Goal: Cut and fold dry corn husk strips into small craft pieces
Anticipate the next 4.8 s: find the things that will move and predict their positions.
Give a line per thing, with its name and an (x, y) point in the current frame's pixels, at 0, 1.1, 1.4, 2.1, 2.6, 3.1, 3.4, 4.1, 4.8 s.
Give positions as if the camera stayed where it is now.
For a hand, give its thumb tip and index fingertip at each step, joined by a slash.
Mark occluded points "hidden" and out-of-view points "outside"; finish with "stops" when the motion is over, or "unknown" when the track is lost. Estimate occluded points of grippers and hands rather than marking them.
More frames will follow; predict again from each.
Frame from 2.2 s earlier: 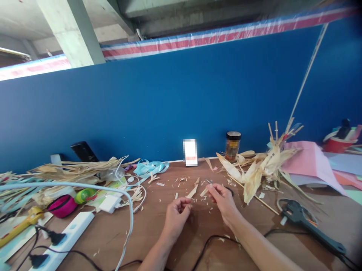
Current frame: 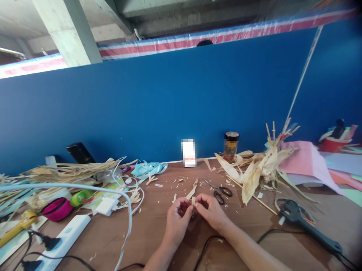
short corn husk strips: (193, 202) (192, 206) (192, 211) (190, 205) (191, 205) (191, 206) (191, 206) (191, 206) (192, 209)

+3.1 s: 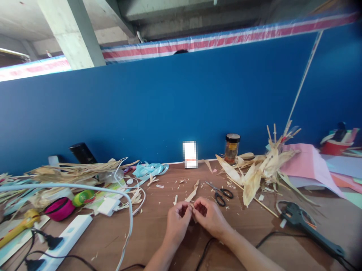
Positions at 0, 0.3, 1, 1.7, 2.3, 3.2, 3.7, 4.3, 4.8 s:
short corn husk strips: (192, 208) (192, 208) (192, 208) (194, 210) (193, 209) (194, 210) (195, 213) (197, 216) (196, 216)

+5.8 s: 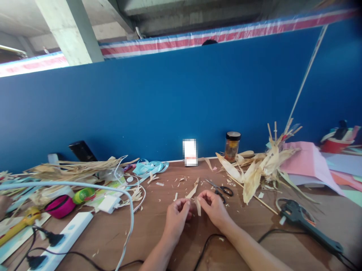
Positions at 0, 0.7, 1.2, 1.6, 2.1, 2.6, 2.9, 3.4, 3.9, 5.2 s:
short corn husk strips: (198, 207) (194, 203) (196, 200) (199, 197) (199, 197) (197, 196) (198, 197) (197, 200) (194, 200) (196, 208)
left hand: (190, 201)/(192, 203) (194, 204)/(193, 207) (190, 201)/(190, 205) (170, 192)/(169, 190) (170, 198)/(171, 197) (175, 200)/(176, 198) (175, 204)/(175, 203) (189, 201)/(190, 199) (193, 203)/(192, 195) (198, 208)/(197, 211)

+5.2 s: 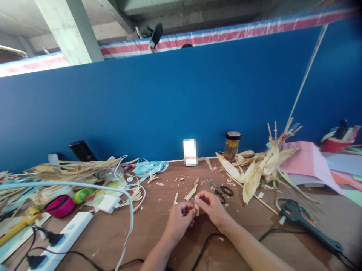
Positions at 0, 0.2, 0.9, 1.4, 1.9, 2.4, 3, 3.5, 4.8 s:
short corn husk strips: (196, 208) (196, 207) (195, 207) (195, 205) (195, 206) (195, 205) (195, 207) (195, 205) (171, 189)
left hand: (198, 208)/(197, 211) (199, 210)/(197, 209) (201, 213)/(196, 208) (198, 208)/(198, 209) (199, 211)/(198, 211) (196, 207)/(197, 211) (193, 203)/(196, 209) (196, 207)/(195, 211) (172, 192)/(173, 191)
right hand: (197, 199)/(197, 201) (197, 200)/(197, 201) (196, 198)/(198, 201) (197, 199)/(199, 200) (197, 199)/(198, 200) (196, 200)/(198, 200) (197, 199)/(197, 200) (197, 199)/(198, 200) (201, 192)/(193, 191)

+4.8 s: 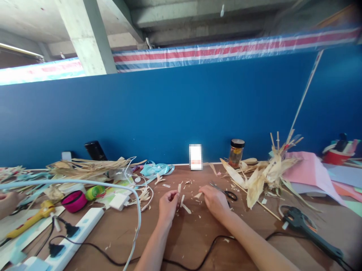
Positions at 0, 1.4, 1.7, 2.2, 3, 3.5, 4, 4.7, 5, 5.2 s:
short corn husk strips: (179, 190) hidden hidden (190, 206) (190, 206) (190, 206) hidden hidden hidden hidden
long pointed corn husk piece: (199, 195) (204, 202) (203, 191) (208, 204) (205, 205) (211, 207) (211, 204) (196, 192) stops
left hand: (180, 193)/(180, 192) (201, 203)/(201, 210) (198, 198)/(201, 205) (209, 210)/(209, 218) (196, 200)/(204, 207) (213, 213)/(210, 220) (208, 210)/(205, 215) (194, 199)/(194, 199) (193, 199)/(194, 200) (194, 199)/(196, 197)
right hand: (207, 194)/(199, 193) (210, 199)/(203, 190) (204, 201)/(204, 201) (211, 191)/(209, 195) (210, 197)/(206, 195) (215, 190)/(213, 194) (234, 182)/(229, 184) (235, 193)/(231, 192) (231, 194)/(228, 193) (206, 209)/(205, 212)

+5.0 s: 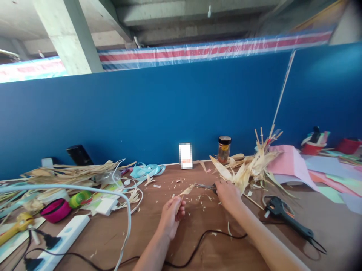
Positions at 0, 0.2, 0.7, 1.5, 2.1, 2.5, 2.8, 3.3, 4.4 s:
long pointed corn husk piece: (185, 192) (185, 191) (192, 199) (191, 199) (192, 200) (194, 203) (194, 198) (196, 199) (201, 193)
left hand: (182, 197)/(182, 198) (182, 198)/(185, 195) (187, 200)/(191, 196) (190, 204)/(188, 206) (193, 205)/(188, 208) (195, 209)/(192, 210) (195, 208)/(191, 210) (195, 207)/(192, 209) (174, 209)/(176, 210)
right hand: (219, 190)/(217, 189) (194, 206)/(193, 209) (192, 197)/(192, 196) (193, 202)/(195, 202) (193, 203)/(195, 203) (194, 196)/(196, 198) (193, 199)/(195, 198) (195, 196)/(196, 198) (202, 191)/(202, 193)

